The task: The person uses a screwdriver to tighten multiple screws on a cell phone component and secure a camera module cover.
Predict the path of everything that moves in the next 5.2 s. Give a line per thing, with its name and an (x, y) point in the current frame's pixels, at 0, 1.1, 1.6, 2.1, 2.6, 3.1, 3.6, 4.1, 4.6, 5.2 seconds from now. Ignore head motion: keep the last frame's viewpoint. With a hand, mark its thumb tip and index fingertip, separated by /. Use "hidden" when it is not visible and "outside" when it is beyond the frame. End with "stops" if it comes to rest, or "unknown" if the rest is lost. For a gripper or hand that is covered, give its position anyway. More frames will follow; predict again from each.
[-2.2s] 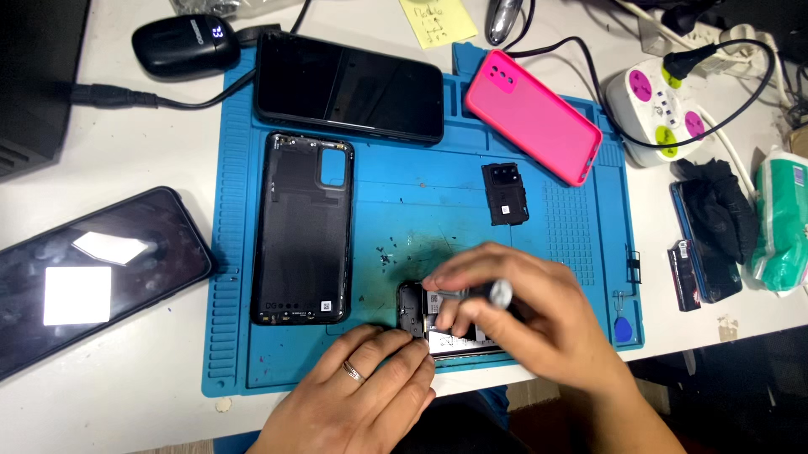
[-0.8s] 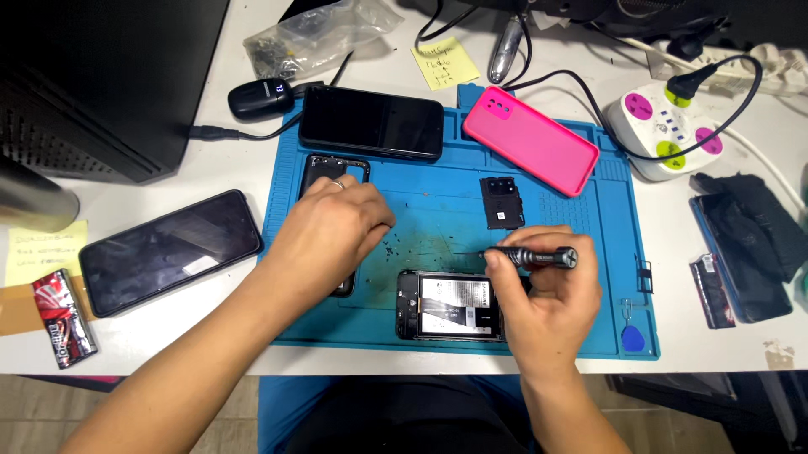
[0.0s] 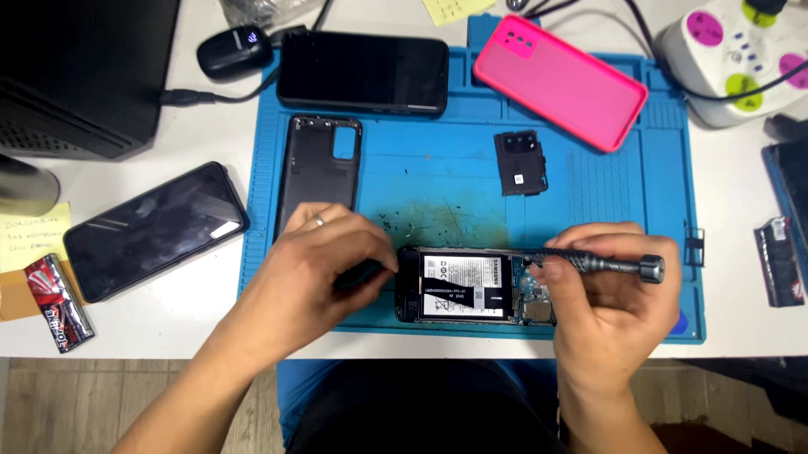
black precision screwdriver: (583, 262) (572, 267) (519, 261) (446, 256) (435, 261) (404, 265) (411, 276) (403, 277) (419, 268) (424, 271)
left hand: (393, 275)/(391, 274) (402, 280)/(404, 270) (396, 330)/(391, 306) (391, 341)/(384, 310) stops
right hand: (550, 252)/(591, 251) (530, 261)/(580, 258) (502, 268)/(524, 244) (432, 267)/(436, 248) (420, 270)/(426, 249) (393, 273)/(402, 288) (395, 289)/(416, 274) (411, 283)/(395, 267) (408, 276)/(437, 268) (410, 278)/(412, 268)

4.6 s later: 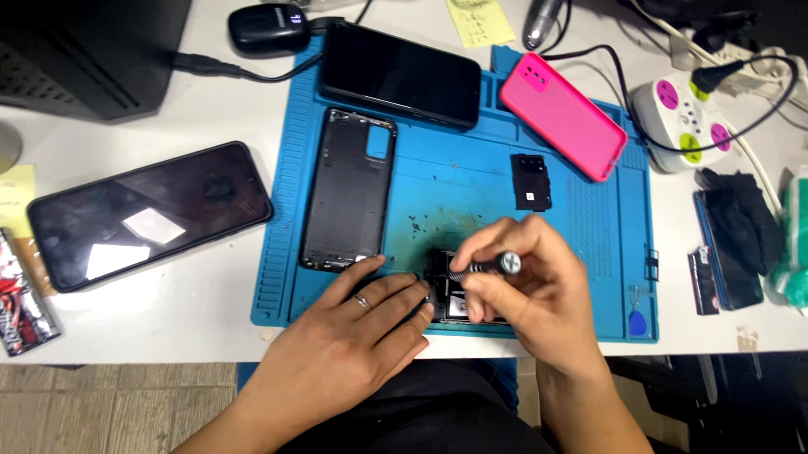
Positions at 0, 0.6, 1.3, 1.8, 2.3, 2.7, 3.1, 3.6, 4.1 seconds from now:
black precision screwdriver: (482, 269) (488, 271) (470, 268) (487, 266) (483, 263) (474, 279) (475, 260) (485, 271) (628, 265)
left hand: (433, 341)/(429, 315) (432, 339)/(428, 310) (431, 340)/(428, 312) (428, 341)/(427, 311) (426, 335)/(425, 308) (423, 335)/(423, 307) (423, 336)/(424, 308) (427, 334)/(425, 307) (414, 279)/(424, 248)
right hand: (471, 276)/(499, 269) (472, 278)/(476, 268) (482, 272)/(460, 255) (464, 273)/(471, 258) (449, 268)/(474, 259) (440, 300)/(448, 273) (449, 269)/(467, 239) (436, 276)/(460, 269) (601, 248)/(607, 256)

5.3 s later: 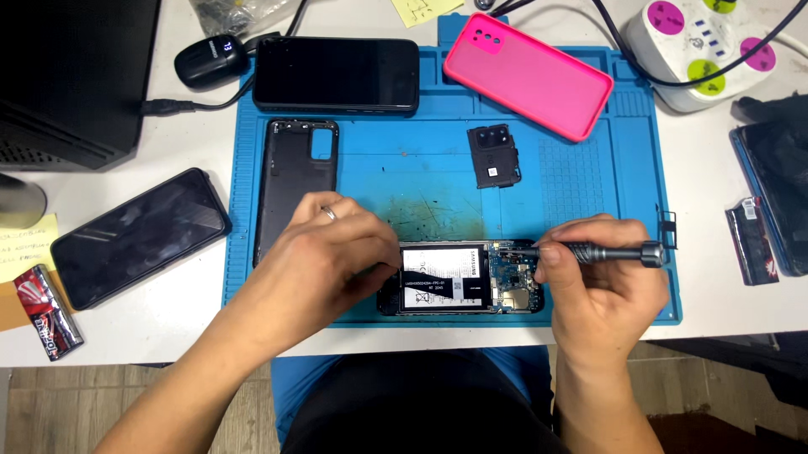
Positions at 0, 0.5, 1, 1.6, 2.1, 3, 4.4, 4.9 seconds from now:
black precision screwdriver: (586, 253) (584, 253) (583, 253) (585, 250) (501, 230) (426, 231) (436, 230) (436, 229)
left hand: (391, 270)/(393, 271) (394, 258)/(390, 266) (392, 256)/(389, 267) (386, 273)/(390, 267) (379, 333)/(389, 317) (359, 332)/(380, 312) unknown
right hand: (549, 240)/(565, 242) (547, 242)/(565, 242) (545, 242)/(565, 242) (548, 240)/(566, 240) (500, 238)/(506, 209) (422, 235)/(419, 223) (436, 231)/(431, 221) (434, 233)/(428, 221)

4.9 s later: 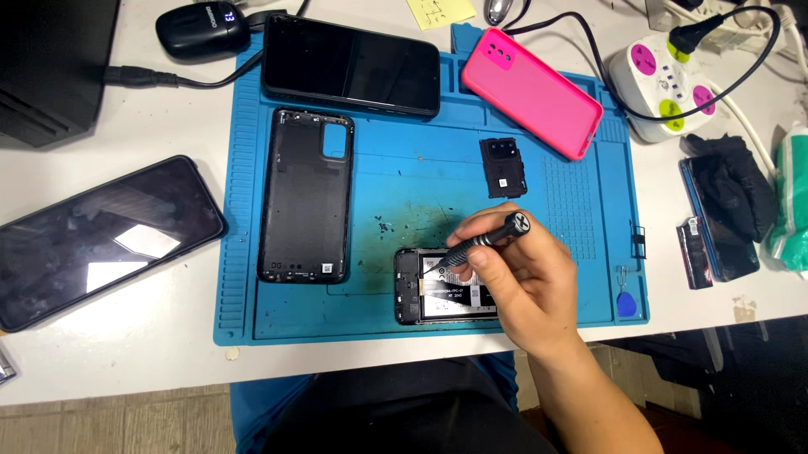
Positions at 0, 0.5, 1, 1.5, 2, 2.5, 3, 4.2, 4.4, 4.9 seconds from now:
black precision screwdriver: (475, 245) (473, 244) (477, 242) (475, 230) (468, 227) (466, 228) (468, 233) (473, 234) (472, 233) (462, 244)
right hand: (475, 248)/(465, 236) (474, 248)/(464, 237) (475, 244)/(466, 234) (472, 213)/(481, 221) (463, 209)/(482, 227) (461, 212)/(479, 226) (460, 220)/(474, 231) (463, 230)/(470, 228) (464, 229)/(470, 229) (443, 262)/(454, 237)

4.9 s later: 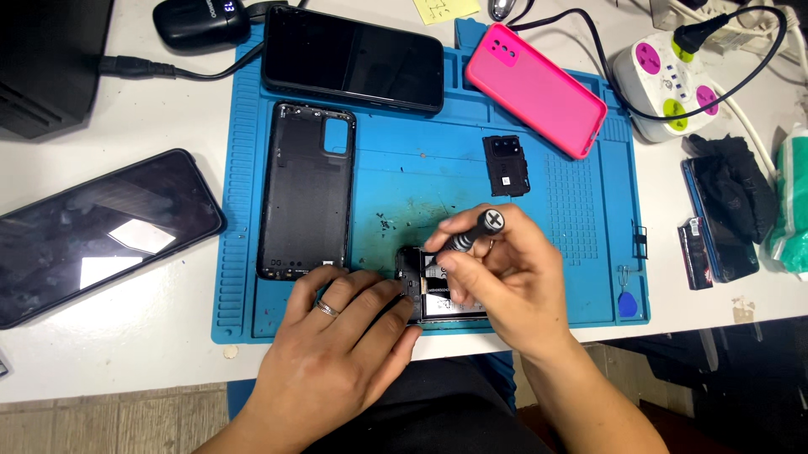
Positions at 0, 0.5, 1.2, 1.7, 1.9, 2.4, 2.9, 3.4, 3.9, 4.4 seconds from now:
black precision screwdriver: (463, 241) (467, 249) (473, 256) (470, 247) (443, 267) (458, 253) (455, 267) (462, 264) (463, 257) (454, 262)
right hand: (444, 259)/(455, 234) (455, 255)/(467, 226) (461, 262)/(451, 255) (451, 257)/(474, 246) (455, 267)/(438, 256) (448, 261)/(489, 255) (471, 270)/(445, 247) (453, 272)/(466, 262) (444, 267)/(468, 258) (454, 273)/(435, 251)

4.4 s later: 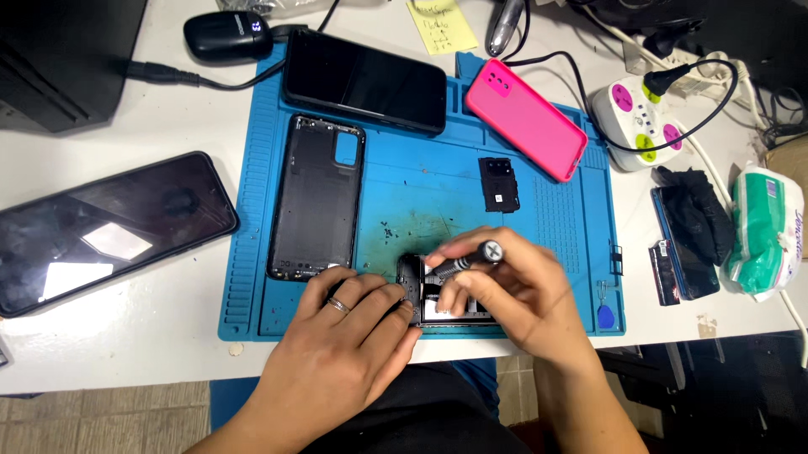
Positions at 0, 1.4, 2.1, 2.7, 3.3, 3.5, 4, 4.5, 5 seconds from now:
black precision screwdriver: (460, 264) (580, 244) (586, 268) (585, 266) (581, 268) (581, 269) (582, 269) (583, 268) (550, 264)
left hand: (418, 331)/(405, 313) (414, 329)/(406, 311) (385, 216)/(382, 224) (390, 256)/(394, 258) (406, 291)/(410, 295) (418, 292)/(409, 297) (424, 287)/(416, 292) (420, 286)/(413, 297) (406, 311)/(410, 302)
right hand: (460, 274)/(442, 253) (557, 238)/(571, 242) (570, 261)/(589, 265) (566, 259)/(585, 261) (561, 259)/(574, 262) (562, 261)/(575, 263) (562, 261)/(579, 263) (563, 260)/(578, 263) (538, 273)/(545, 253)

